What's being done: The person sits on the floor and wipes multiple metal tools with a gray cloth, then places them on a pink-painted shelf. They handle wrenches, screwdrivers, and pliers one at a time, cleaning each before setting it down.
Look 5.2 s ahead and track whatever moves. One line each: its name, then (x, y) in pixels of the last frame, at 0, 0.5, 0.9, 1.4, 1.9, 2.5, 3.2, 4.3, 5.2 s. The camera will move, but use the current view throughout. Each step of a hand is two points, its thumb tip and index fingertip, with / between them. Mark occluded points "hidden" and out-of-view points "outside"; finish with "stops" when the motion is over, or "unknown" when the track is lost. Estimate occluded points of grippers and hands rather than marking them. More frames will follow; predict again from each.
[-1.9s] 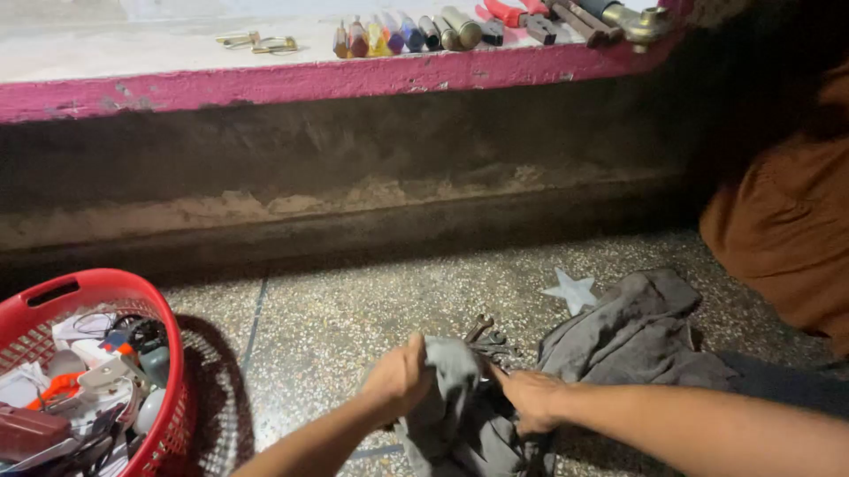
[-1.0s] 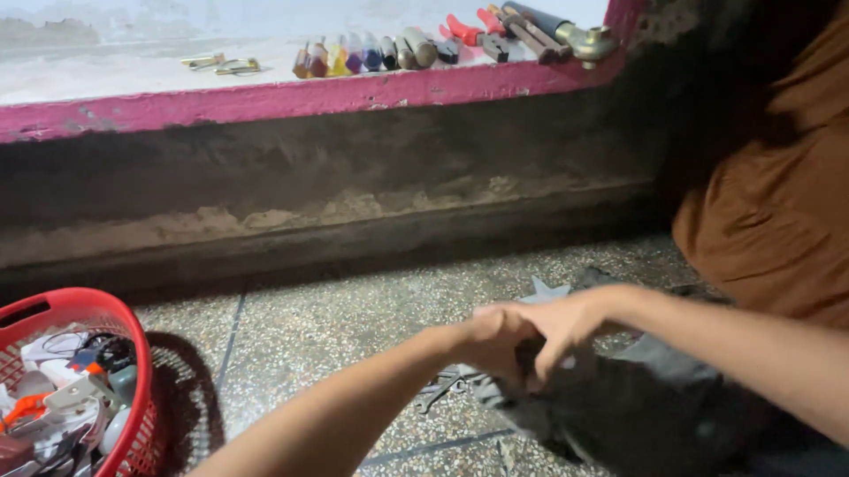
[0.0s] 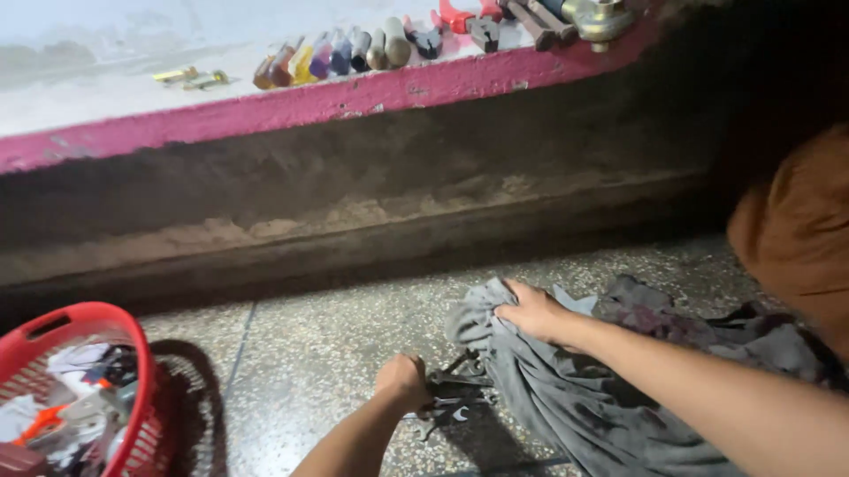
gray cloth: (570, 391) (542, 391) (553, 367) (480, 340) (465, 383) (500, 392) (493, 391) (448, 395) (456, 396)
dark open-end wrench: (451, 366) (422, 318) (408, 312) (338, 285) hidden hidden hidden (274, 385) hidden
left hand: (426, 397)/(418, 383) (401, 333)/(405, 352) (398, 327)/(401, 351) (383, 291)/(386, 326) (334, 314)/(343, 345) (348, 370)/(348, 395) (354, 409)/(351, 427) (314, 403)/(324, 391) (325, 410)/(327, 412)
right hand: (496, 308)/(494, 288) (491, 292)/(492, 304) (456, 276)/(447, 280) (404, 222)/(418, 243) (359, 276)/(346, 285) (393, 311)/(408, 334) (393, 351)/(378, 367) (365, 359)/(350, 364) (356, 364)/(361, 378)

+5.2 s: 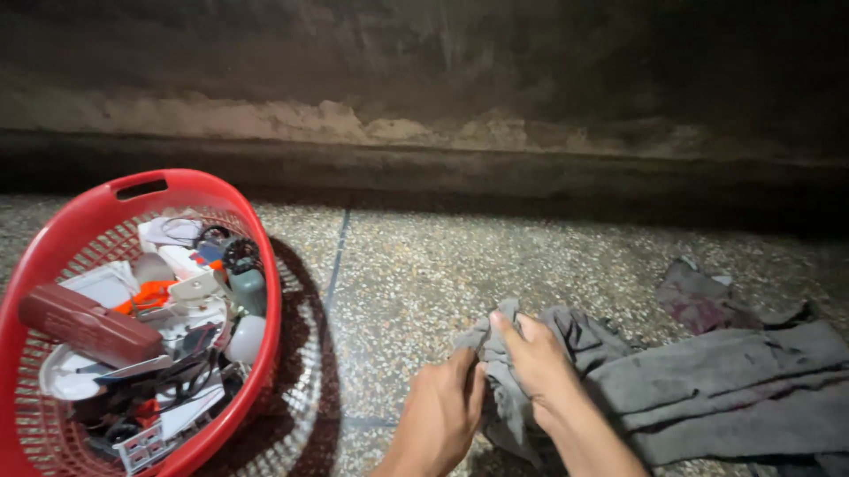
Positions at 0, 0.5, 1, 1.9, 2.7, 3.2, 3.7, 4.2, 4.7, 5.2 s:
gray cloth: (637, 384) (646, 389) (642, 389) (650, 386) (626, 384) (636, 389) (618, 392) (607, 395) (601, 397) (596, 392)
dark open-end wrench: hidden hidden hidden hidden hidden hidden (464, 285) (447, 360) (439, 327) (443, 332)
left hand: (484, 365)/(478, 368) (487, 375)/(470, 388) (485, 387)/(472, 386) (493, 366)/(491, 372) (480, 337)/(462, 336) (488, 326)/(478, 333) (410, 293)/(399, 304) (431, 335)/(399, 365) (405, 327)/(396, 360) (441, 351)/(427, 381)
right hand: (499, 317)/(493, 332) (498, 322)/(490, 331) (516, 315)/(499, 332) (575, 301)/(537, 317) (519, 294)/(494, 299) (524, 282)/(511, 282) (479, 314)/(480, 340) (482, 326)/(500, 356) (487, 314)/(456, 315) (485, 323)/(468, 337)

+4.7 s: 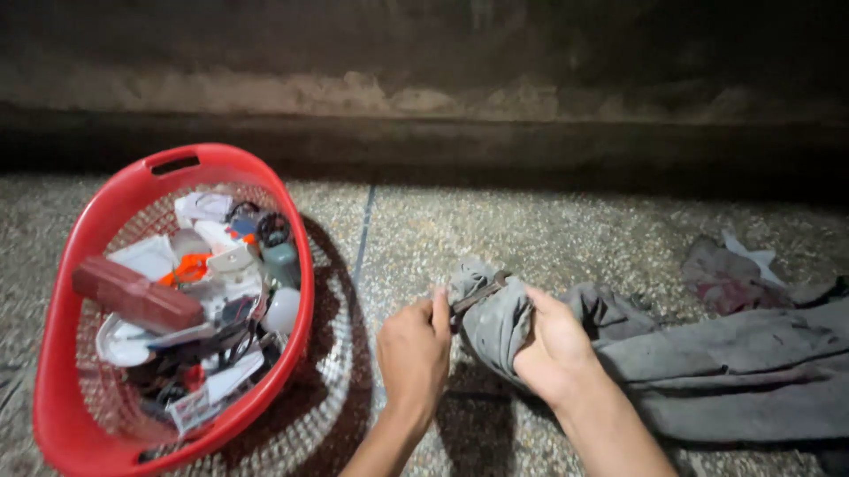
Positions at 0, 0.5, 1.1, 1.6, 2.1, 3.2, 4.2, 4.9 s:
gray cloth: (643, 364) (636, 361) (643, 357) (658, 352) (644, 349) (567, 111) (829, 354) outside
dark open-end wrench: (475, 297) (480, 301) (486, 307) (476, 314) (486, 300) outside outside outside
left hand: (444, 294)/(435, 327) (481, 316)/(466, 347) (459, 307)/(443, 342) (443, 291)/(430, 325) (460, 293)/(446, 320) outside (584, 281)/(565, 284) (607, 325)/(598, 320)
right hand: (524, 284)/(492, 285) (521, 294)/(503, 308) (525, 285)/(536, 319) (526, 301)/(513, 307) (528, 277)/(521, 308) (575, 77)/(571, 94) (844, 315)/(836, 316) (714, 319)/(745, 318)

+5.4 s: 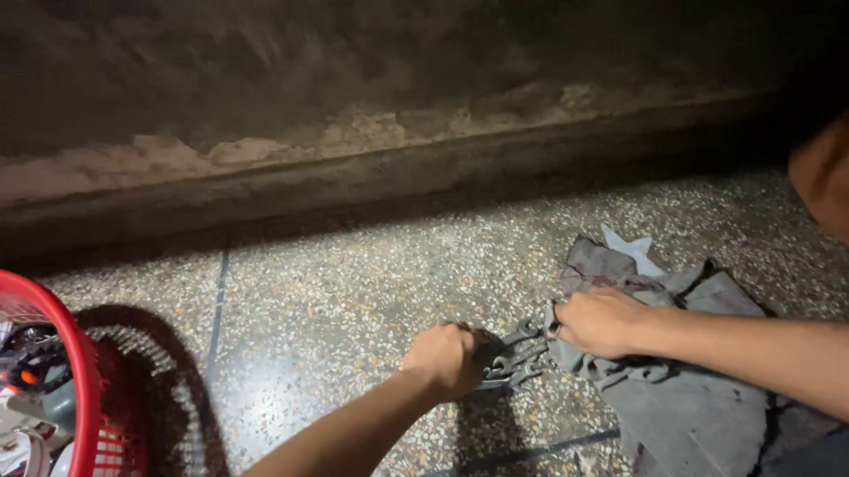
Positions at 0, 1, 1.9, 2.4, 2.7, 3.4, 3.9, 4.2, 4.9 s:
gray cloth: (677, 397) (540, 443) (556, 398) (567, 381) (556, 399) (554, 405) (560, 383) (558, 397) (563, 380)
steel open-end wrench: (504, 342) (444, 331) (409, 359) (389, 375) (390, 379) (392, 390) stops
left hand: (476, 365)/(471, 351) (391, 347)/(398, 373) (365, 386)/(357, 389) (377, 396)/(358, 411) (368, 386)/(354, 405) (359, 390)/(341, 405) (378, 409)/(347, 425) (380, 403)/(345, 420) (372, 419)/(329, 416)
right hand: (564, 330)/(578, 322) (448, 337)/(461, 367) (409, 333)/(392, 342) (458, 321)/(449, 344) (447, 339)/(424, 349) (432, 351)/(419, 364) (447, 330)/(446, 357) (452, 342)/(434, 357) (447, 336)/(429, 360)

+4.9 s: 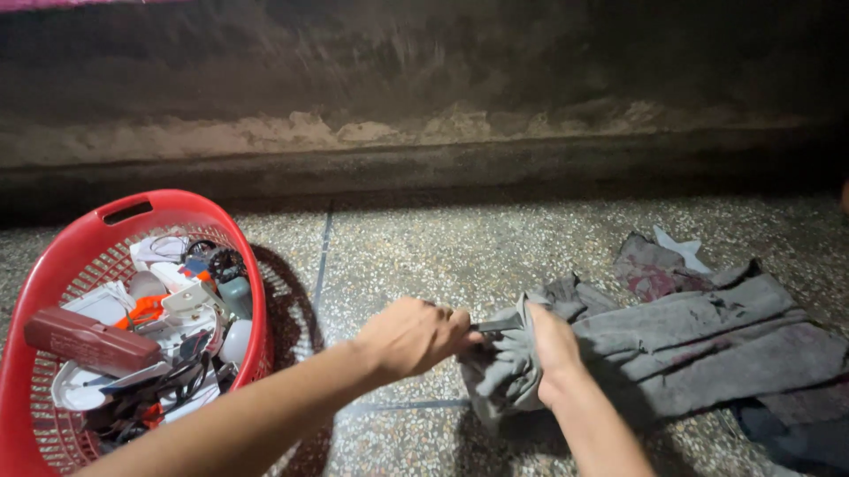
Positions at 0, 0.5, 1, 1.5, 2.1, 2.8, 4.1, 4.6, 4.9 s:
gray cloth: (630, 344) (625, 352) (615, 347) (613, 352) (616, 353) (622, 359) (617, 348) (624, 355) (626, 354)
steel open-end wrench: (494, 325) (474, 310) (477, 315) (470, 314) (462, 311) (478, 301) hidden (474, 301) (445, 275)
left hand: (478, 338)/(440, 336) (465, 323)/(429, 325) (461, 328)/(421, 325) (454, 328)/(416, 326) (447, 325)/(417, 317) (465, 312)/(431, 327) (464, 324)/(444, 328) (467, 318)/(442, 325) (438, 289)/(421, 314)
right hand: (528, 300)/(510, 320) (508, 299)/(498, 315) (518, 299)/(494, 312) (508, 302)/(492, 319) (505, 306)/(496, 310) (519, 292)/(501, 296) (492, 299)/(470, 298) (520, 289)/(501, 309) (559, 294)/(538, 297)

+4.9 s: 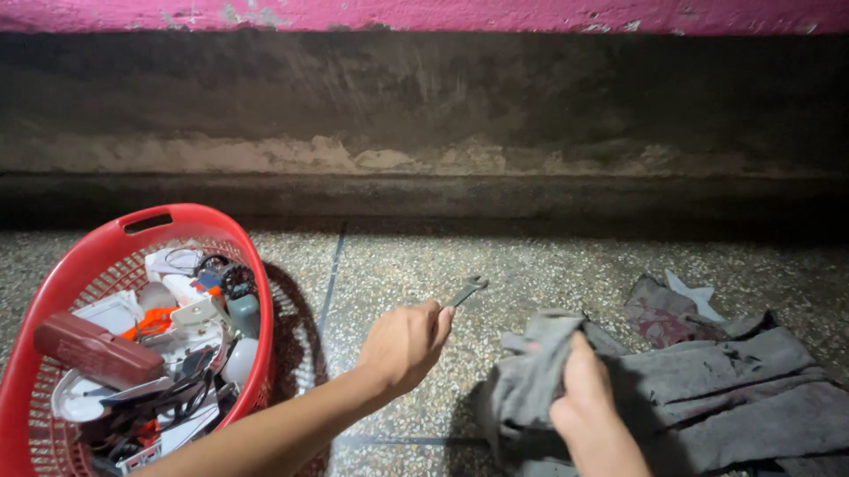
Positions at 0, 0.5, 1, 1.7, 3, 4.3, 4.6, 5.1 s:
gray cloth: (643, 391) (614, 394) (617, 383) (617, 386) (608, 376) (583, 152) (550, 125) (594, 218)
steel open-end wrench: (460, 295) (472, 306) (484, 317) hidden (458, 291) (392, 89) outside outside
left hand: (453, 310)/(434, 333) (473, 302)/(455, 296) (469, 284)/(454, 306) (474, 286)/(461, 292) (425, 258)/(427, 289) (373, 97)/(381, 117) outside (432, 174)/(416, 191)
right hand: (575, 323)/(553, 323) (492, 338)/(472, 338) (528, 299)/(521, 316) (502, 313)/(500, 331) (527, 299)/(521, 312) (575, 102)/(587, 125) (559, 128)/(576, 146) (595, 227)/(624, 231)

